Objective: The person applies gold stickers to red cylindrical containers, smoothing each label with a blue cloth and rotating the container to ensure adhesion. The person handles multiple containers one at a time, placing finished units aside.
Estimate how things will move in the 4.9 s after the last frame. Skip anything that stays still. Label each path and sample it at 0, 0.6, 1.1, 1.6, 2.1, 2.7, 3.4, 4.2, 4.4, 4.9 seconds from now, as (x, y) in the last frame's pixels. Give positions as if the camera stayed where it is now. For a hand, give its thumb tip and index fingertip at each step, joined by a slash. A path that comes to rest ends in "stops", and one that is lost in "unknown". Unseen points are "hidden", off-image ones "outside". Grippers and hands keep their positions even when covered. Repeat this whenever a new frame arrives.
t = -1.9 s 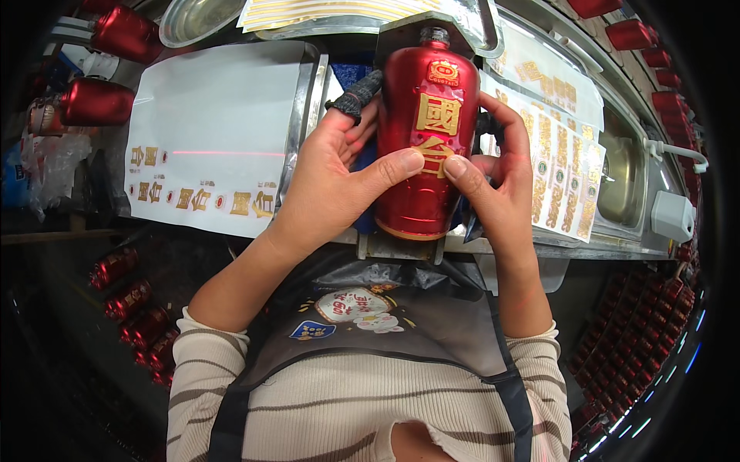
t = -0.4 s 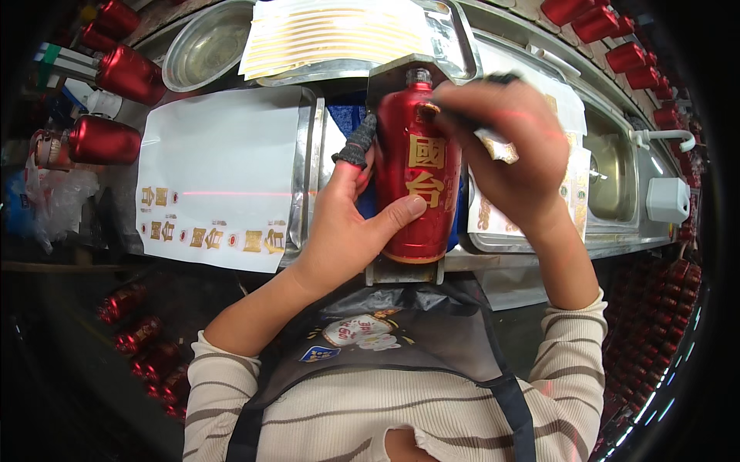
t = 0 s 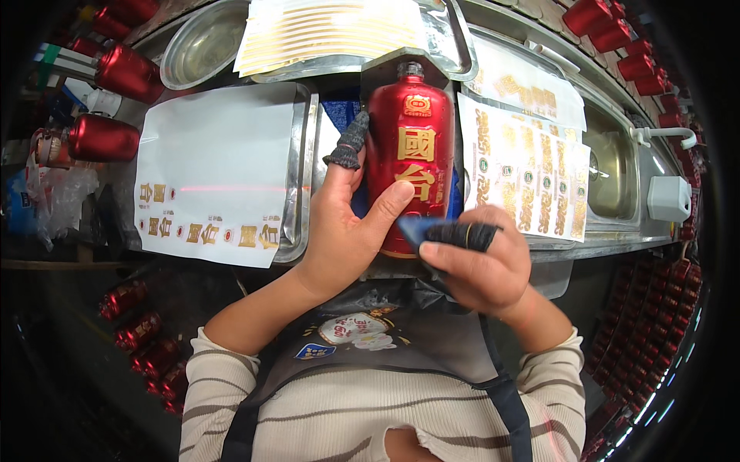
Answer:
small blue smoothing pad: (423, 233) (478, 170) (456, 207) (451, 209) (447, 210) (495, 165) (440, 239) (582, 212) (568, 246) (579, 241)
left hand: (408, 185)/(379, 129) (413, 221)/(412, 184) (413, 158)/(393, 137) (380, 138)/(356, 124) (387, 179)/(362, 159) (407, 196)/(394, 166) (395, 157)/(392, 133) (389, 170)/(360, 131) (339, 164)/(334, 137) (316, 174)/(310, 143)
right hand: (434, 254)/(428, 242) (484, 156)/(489, 142) (418, 179)/(453, 146) (412, 181)/(448, 147) (413, 178)/(447, 144) (507, 132)/(494, 124) (439, 240)/(443, 229) (591, 200)/(589, 192) (572, 208)/(578, 213) (576, 202)/(578, 205)

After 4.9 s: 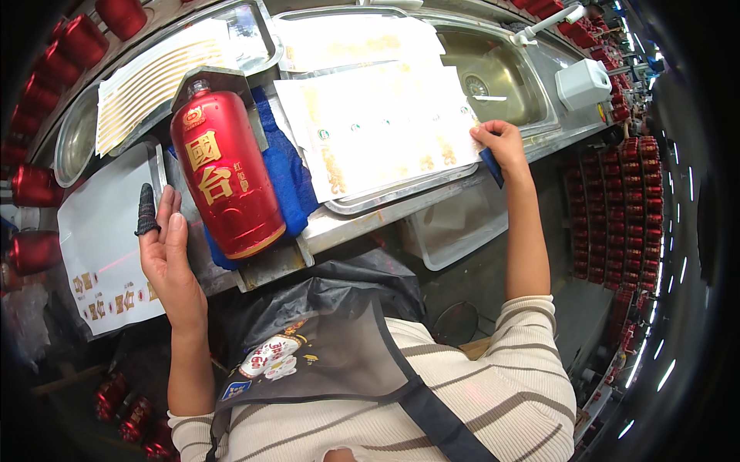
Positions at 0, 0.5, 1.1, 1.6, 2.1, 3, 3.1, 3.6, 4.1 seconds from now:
small blue smoothing pad: (493, 166) (500, 119) (537, 93) (374, 251) (367, 213) (361, 207) (366, 204) (334, 230) (332, 235)
gold dragon sticker strip with green emblem: (464, 111) (461, 108) (452, 98) (210, 279) (216, 230) (218, 228) (223, 227) (226, 226) (210, 234)
left hand: (169, 217)/(164, 192) (161, 225)/(157, 204) (302, 88)/(309, 67) (211, 266)/(201, 241) (207, 222)/(198, 214) (215, 214)/(208, 211) (214, 216)/(208, 203) (227, 217)/(208, 169) unknown
right hand: (471, 130)/(475, 133) (480, 107)/(485, 106) (473, 72)/(476, 64) (305, 234)/(314, 225) (296, 192)/(312, 187) (293, 187)/(304, 182) (302, 177)/(310, 173) (273, 197)/(287, 157) (268, 199)/(287, 156)

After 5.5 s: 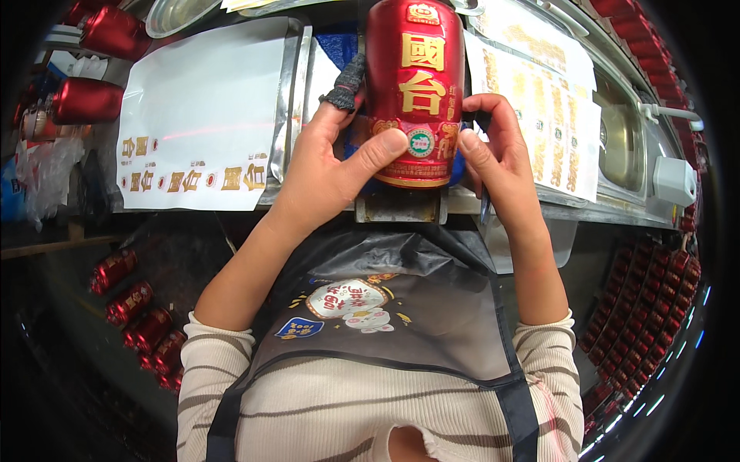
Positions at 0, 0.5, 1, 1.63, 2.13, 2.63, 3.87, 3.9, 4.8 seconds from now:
small blue smoothing pad: (484, 203) (481, 201) (479, 204) (480, 219) (490, 213) (482, 219) (492, 161) (503, 158) (481, 145)
gold dragon sticker strip with green emblem: (419, 142) (417, 143) (419, 144) (424, 138) (434, 139) (412, 137) (422, 143) (424, 142) (418, 132)
left hand: (404, 135)/(386, 86) (419, 142)/(390, 87) (422, 142)/(392, 84) (394, 161)/(375, 95) (376, 145)/(368, 99) (393, 165)/(368, 93) (394, 162)/(367, 93) (396, 162)/(368, 92) (430, 201)/(406, 165)
right hand: (456, 131)/(467, 103) (444, 139)/(460, 104) (439, 140)/(462, 106) (444, 160)/(461, 107) (462, 153)/(466, 106) (459, 150)/(458, 106) (470, 148)/(488, 131) (487, 148)/(503, 134) (472, 152)/(488, 138)

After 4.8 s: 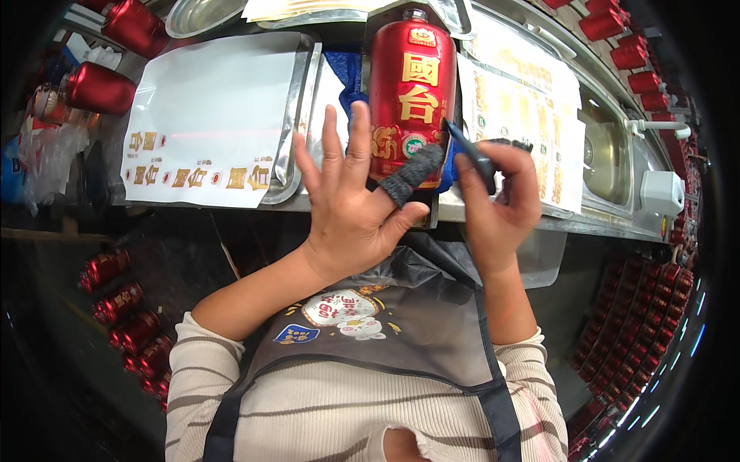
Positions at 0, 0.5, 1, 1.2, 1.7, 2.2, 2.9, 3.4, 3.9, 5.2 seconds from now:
small blue smoothing pad: (472, 156) (491, 170) (432, 271) (485, 193) (458, 181) (429, 173) (469, 142) (469, 168) (463, 213) (447, 216)
gold dragon sticker strip with green emblem: (414, 146) (423, 147) (428, 150) (432, 150) (430, 151) (433, 144) (413, 151) stops
left hand: (424, 208)/(402, 176) (399, 210)/(366, 101) (424, 194)/(417, 78) (432, 179)/(397, 76) (419, 133)/(404, 115) (332, 140)/(324, 85) (408, 199)/(368, 94) (418, 194)/(392, 81) (402, 146)/(367, 88) (411, 202)/(369, 100)
right hand: (463, 163)/(478, 150) (495, 157)/(506, 138) (429, 268)/(401, 252) (487, 190)/(489, 161) (442, 172)/(458, 155) (442, 197)/(428, 181) (461, 141)/(477, 121) (460, 174)/(472, 152) (440, 152)/(448, 147) (447, 171)/(451, 145)

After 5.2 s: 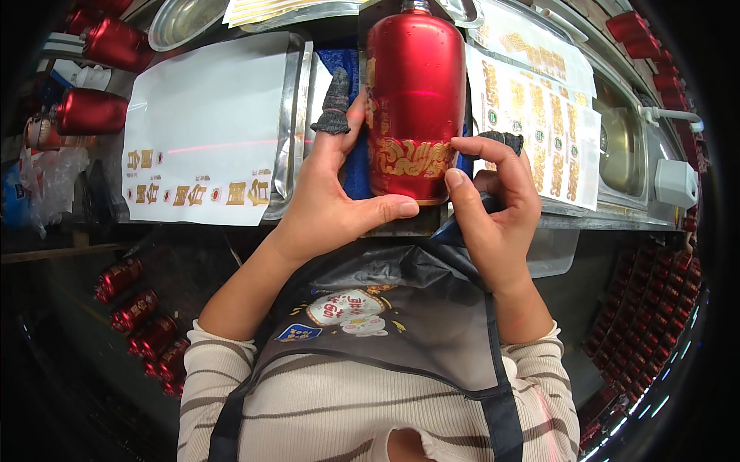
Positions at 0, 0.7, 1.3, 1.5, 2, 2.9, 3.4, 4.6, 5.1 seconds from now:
small blue smoothing pad: (453, 226) (472, 218) (482, 224) (474, 227) (479, 207) (460, 220) (465, 224) (470, 184) (466, 168)
gold dragon sticker strip with green emblem: (410, 157) (420, 158) (423, 159) (422, 158) (431, 158) (410, 148) (408, 149) (397, 160) (395, 158)
left hand: (415, 212)/(366, 101) (431, 223)/(385, 103) (404, 170)/(365, 92) (408, 148)/(373, 89) (428, 142)/(386, 97) (426, 159)/(380, 104) (427, 157)/(381, 109) (403, 201)/(359, 107) (396, 197)/(350, 102)
right hand: (453, 177)/(457, 149) (473, 157)/(480, 149) (475, 160)/(475, 151) (463, 162)/(469, 151) (470, 142)/(469, 137) (443, 139)/(443, 131) (447, 143)/(444, 133) (470, 160)/(481, 152) (470, 153)/(483, 145)

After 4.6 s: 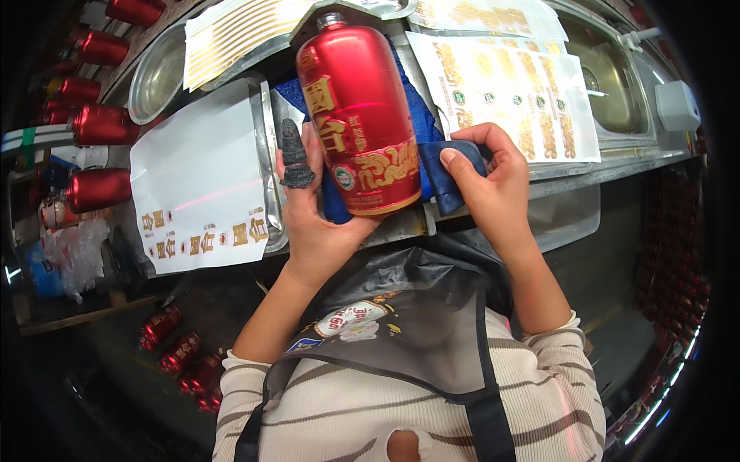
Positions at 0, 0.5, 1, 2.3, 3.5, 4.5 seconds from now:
red bottle with gold lettering: (361, 118) (360, 116) (365, 116) (364, 118) (362, 111) (405, 100)
small blue smoothing pad: (449, 173) (439, 159) (422, 196) (455, 136) (396, 184) hidden
gold dragon sticker strip with green emblem: (370, 170) (369, 168) (379, 169) (381, 170) (391, 159) (427, 124)
left hand: (389, 206)/(322, 130) (382, 204)/(315, 127) (393, 202)/(339, 129) (381, 203)/(318, 130) (405, 199)/(354, 116) outside/(347, 7)
right hand: (441, 150)/(452, 138) (439, 143)/(451, 131) (422, 208)/(422, 193) (434, 151)/(437, 111) (412, 216)/(385, 207) (424, 173)/(432, 87)

